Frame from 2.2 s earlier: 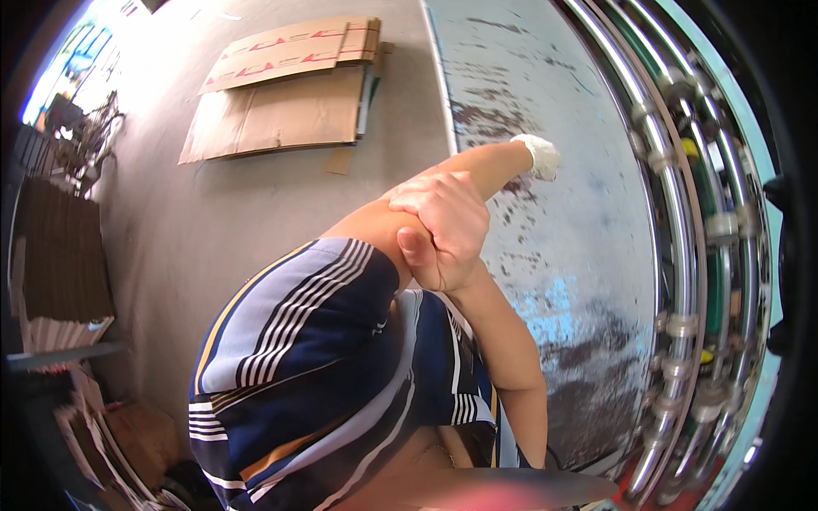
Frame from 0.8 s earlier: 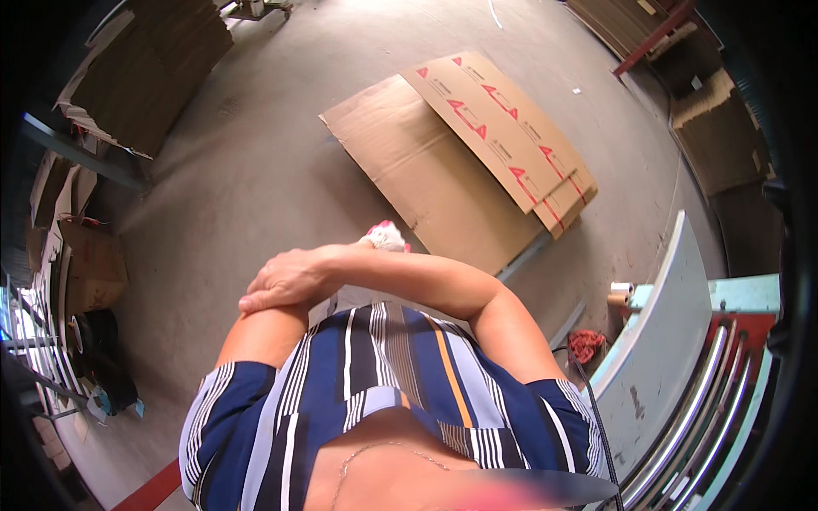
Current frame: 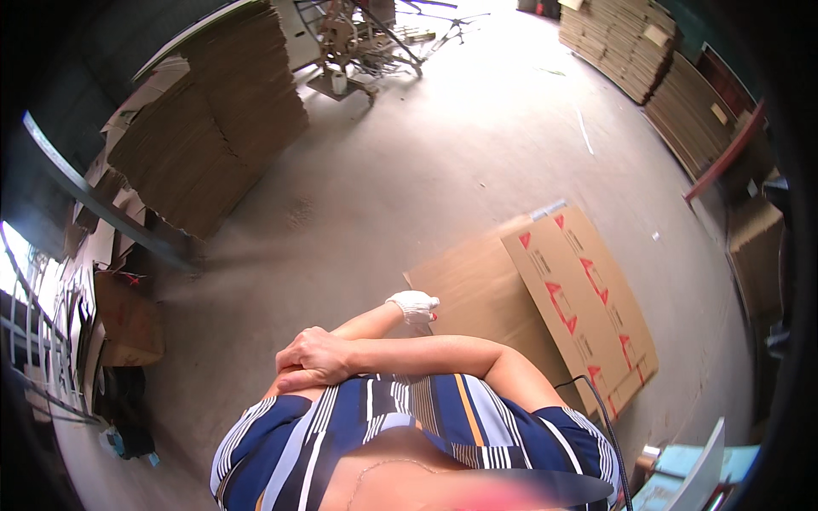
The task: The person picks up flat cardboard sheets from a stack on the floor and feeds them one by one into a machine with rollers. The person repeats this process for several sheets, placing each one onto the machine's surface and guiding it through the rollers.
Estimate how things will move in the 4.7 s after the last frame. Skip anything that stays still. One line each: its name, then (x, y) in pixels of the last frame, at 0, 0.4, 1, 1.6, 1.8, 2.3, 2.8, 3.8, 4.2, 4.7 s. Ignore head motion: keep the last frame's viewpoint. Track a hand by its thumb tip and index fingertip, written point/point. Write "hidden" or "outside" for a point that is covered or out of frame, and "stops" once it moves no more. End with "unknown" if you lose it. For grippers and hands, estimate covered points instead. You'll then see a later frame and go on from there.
bundle of printed cardboard sheets: (582, 307) (582, 307) (582, 307) (582, 307) (582, 307) (559, 297) (541, 307) (463, 488) (469, 472) (448, 510)
left hand: (429, 319)/(428, 308) (354, 239)/(355, 241) (401, 124)/(394, 126) (543, 161)/(546, 165) (549, 173)/(549, 176) (576, 227)/(584, 227) (564, 234)/(564, 232) (347, 415)/(338, 418) (408, 389)/(392, 405) (390, 429)/(373, 455)
right hand: (277, 388)/(287, 376) (331, 232)/(325, 229) (471, 168)/(468, 173) (518, 272)/(515, 274) (524, 274)/(518, 277) (501, 301)/(489, 311) (515, 301)/(508, 315) outside outside outside

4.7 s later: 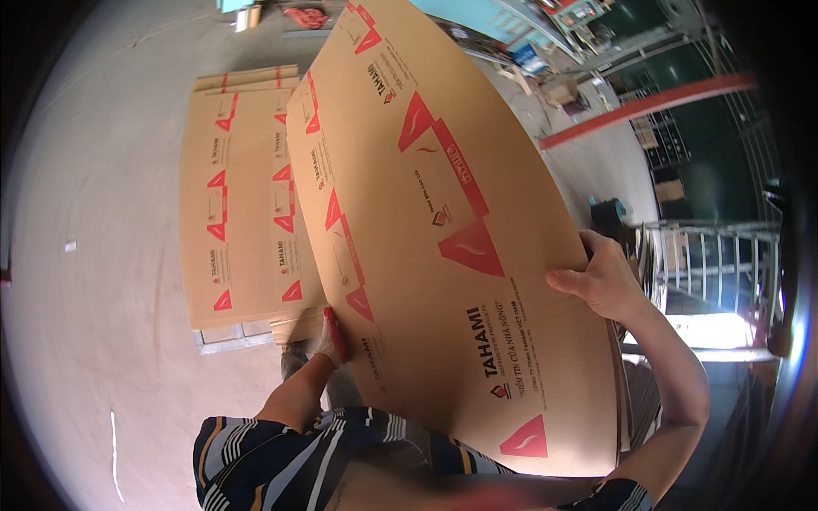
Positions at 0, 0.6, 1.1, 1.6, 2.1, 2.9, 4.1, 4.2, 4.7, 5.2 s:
bundle of printed cardboard sheets: (403, 211) (555, 248) (584, 280) (581, 235) (581, 134) (554, 93) (544, 73) (524, 76) (549, 78) (573, 95)
left hand: (327, 306)/(359, 306) (449, 293)/(473, 302) (483, 294)/(495, 302) (493, 274)/(507, 291) (529, 179)/(549, 190) (521, 141)/(533, 145) (532, 117)/(536, 126) (535, 119)/(532, 129) (624, 75)/(622, 65) (625, 76)/(614, 63)
right hand: (555, 275)/(565, 250) (644, 442)/(662, 414) (626, 456)/(641, 445) (630, 432)/(647, 420) (663, 274)/(672, 264) (654, 199)/(658, 186) (654, 146)/(654, 134) (642, 137)/(640, 123) (624, 118)/(624, 106) (636, 187)/(634, 182)

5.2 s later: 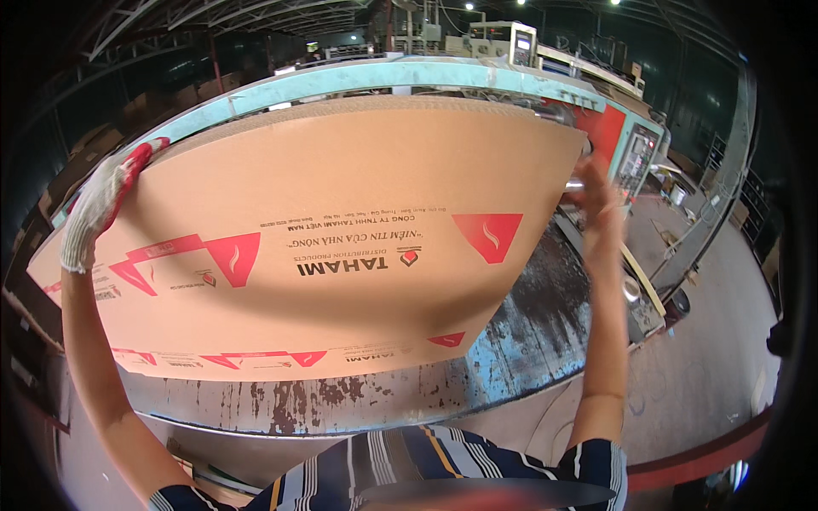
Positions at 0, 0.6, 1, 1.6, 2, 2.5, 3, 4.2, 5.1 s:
bundle of printed cardboard sheets: (262, 268) (221, 263) (207, 265) (195, 265) (190, 274) (177, 315) (175, 355) (211, 315) (241, 334)
left hand: (134, 168)/(155, 147) (125, 168)/(144, 149) (91, 176)/(106, 173) (93, 178)/(110, 174) (82, 189)/(93, 188) (113, 331)/(92, 327) (222, 391)/(232, 361) (204, 417)/(216, 396) (383, 386)/(364, 333)
right hand: (611, 197)/(588, 151) (409, 291)/(395, 242) (357, 313)/(354, 232) (346, 320)/(349, 247) (340, 332)/(336, 246) (356, 325)/(354, 267) (412, 282)/(411, 216) (402, 328)/(414, 286) (527, 366)/(519, 357)

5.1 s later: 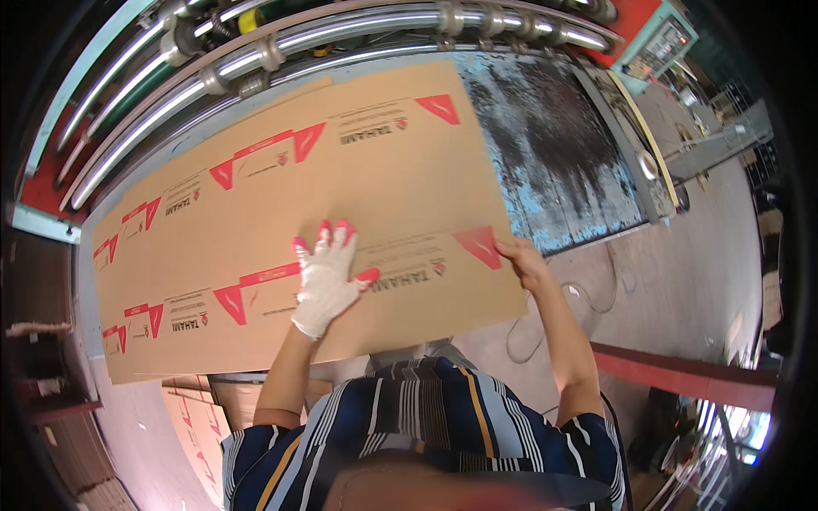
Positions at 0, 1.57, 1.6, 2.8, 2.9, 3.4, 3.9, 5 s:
printed cardboard sheet: (275, 224) (575, 207) (571, 194) hidden hidden hidden hidden hidden
printed cardboard sheet: hidden (237, 237) (237, 237) (553, 290) (574, 289) (614, 250) (599, 203) hidden
printed cardboard sheet: hidden hidden hidden (210, 236) (210, 236) (210, 236) (210, 236) (430, 261)
left hand: (370, 274)/(346, 230) (506, 229)/(499, 215) (503, 212)/(495, 199) (510, 327)/(509, 292) (491, 325)/(476, 298) (533, 307)/(508, 278) (507, 227)/(505, 225) (520, 302)/(518, 273)
right hand: (494, 243)/(486, 239) (577, 359)/(573, 347) (574, 345)/(569, 333) (586, 408)/(580, 402) (582, 426)/(577, 417) (590, 414)/(586, 407) (565, 373)/(562, 372) (560, 340)/(554, 333)

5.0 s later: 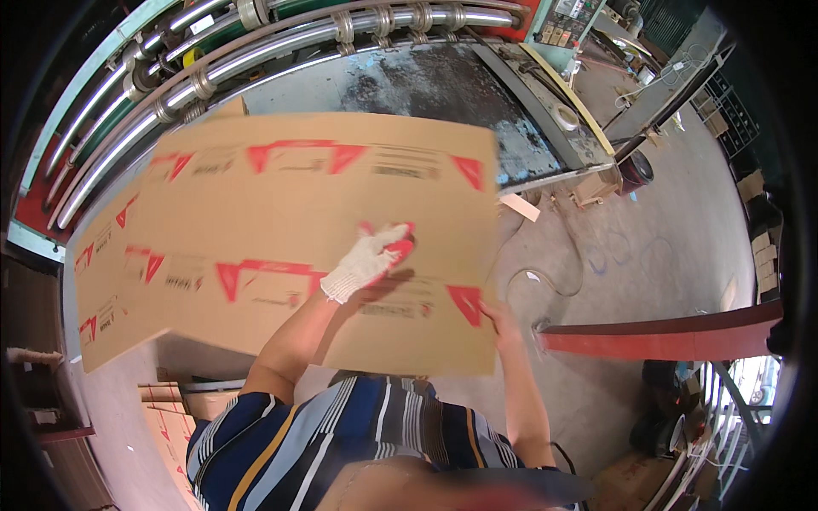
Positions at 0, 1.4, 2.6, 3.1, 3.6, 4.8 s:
printed cardboard sheet: (294, 224) (408, 60) hidden hidden hidden hidden
printed cardboard sheet: (109, 275) (109, 275) (478, 221) (512, 184) (463, 87) hidden
printed cardboard sheet: hidden hidden (202, 230) (202, 230) (202, 230) (427, 209)
left hand: (395, 257)/(396, 230) (280, 148)/(267, 127) (409, 328)/(391, 283) (435, 281)/(427, 273) (381, 169)/(378, 171) (362, 339)/(336, 304)
right hand: (479, 306)/(474, 301) (460, 256)/(452, 255) (522, 419)/(513, 411) (521, 386)/(508, 379) (463, 267)/(454, 263) (507, 417)/(500, 410)

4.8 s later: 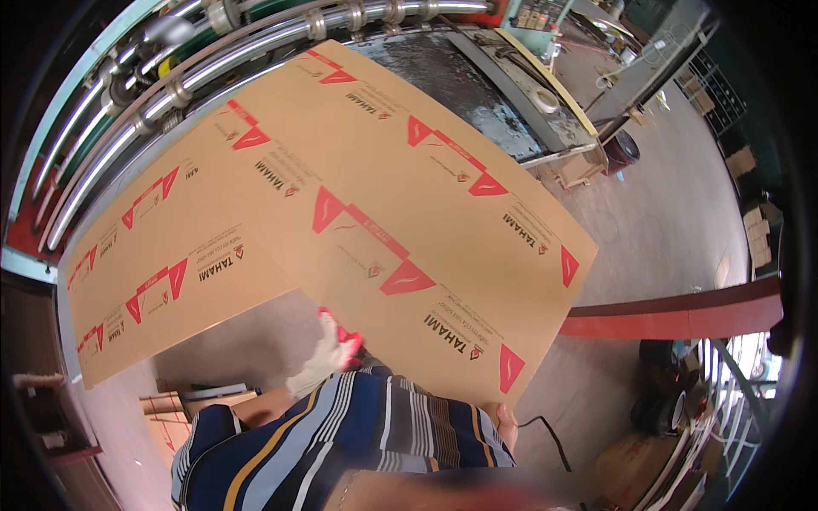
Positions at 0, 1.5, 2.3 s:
printed cardboard sheet: (403, 202) (353, 24) hidden
printed cardboard sheet: (160, 243) (178, 239) (406, 221)
left hand: (349, 335)/(321, 302) (267, 241)/(242, 220) (239, 258)/(209, 248)
right hand: (501, 404)/(493, 398) (356, 248)/(350, 253) (554, 382)/(548, 377)

